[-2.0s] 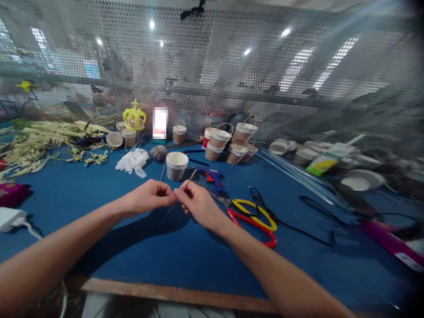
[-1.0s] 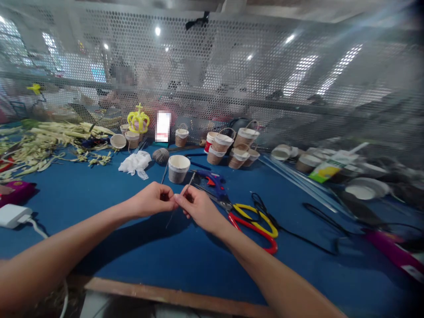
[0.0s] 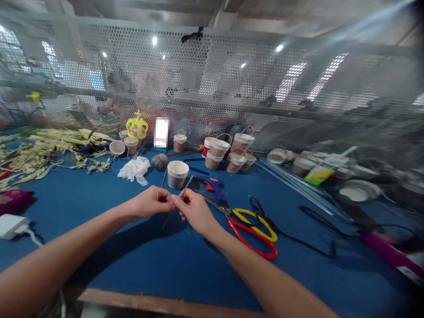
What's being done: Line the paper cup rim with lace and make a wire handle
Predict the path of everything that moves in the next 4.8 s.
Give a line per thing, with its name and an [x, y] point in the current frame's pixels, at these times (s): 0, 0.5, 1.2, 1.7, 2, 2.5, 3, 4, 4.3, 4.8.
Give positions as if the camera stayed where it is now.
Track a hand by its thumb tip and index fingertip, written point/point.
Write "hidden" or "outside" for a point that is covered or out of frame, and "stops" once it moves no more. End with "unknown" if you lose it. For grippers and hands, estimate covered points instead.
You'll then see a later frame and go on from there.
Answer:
left hand: [178, 206]/[171, 210] [177, 210]/[169, 215] [176, 208]/[167, 215] [175, 210]/[167, 215] [177, 210]/[168, 214] [178, 208]/[170, 213] [173, 212]/[168, 215] [172, 210]/[168, 215] [172, 207]/[165, 212] [166, 202]/[164, 208]

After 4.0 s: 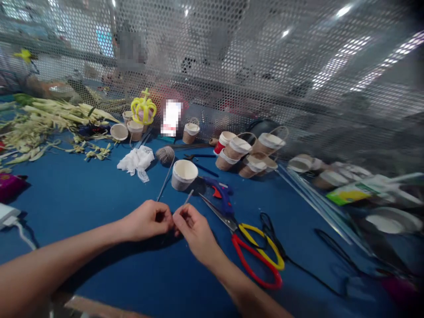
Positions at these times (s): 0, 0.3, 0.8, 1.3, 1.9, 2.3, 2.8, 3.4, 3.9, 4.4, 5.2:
left hand: [170, 223]/[165, 228] [169, 222]/[162, 226] [164, 215]/[160, 220] [167, 217]/[162, 218] [170, 217]/[162, 218] [170, 219]/[165, 219] [169, 219]/[164, 220] [170, 221]/[163, 222] stops
right hand: [173, 214]/[175, 218] [168, 214]/[173, 219] [168, 208]/[173, 214] [167, 207]/[172, 214] [169, 208]/[172, 214] stops

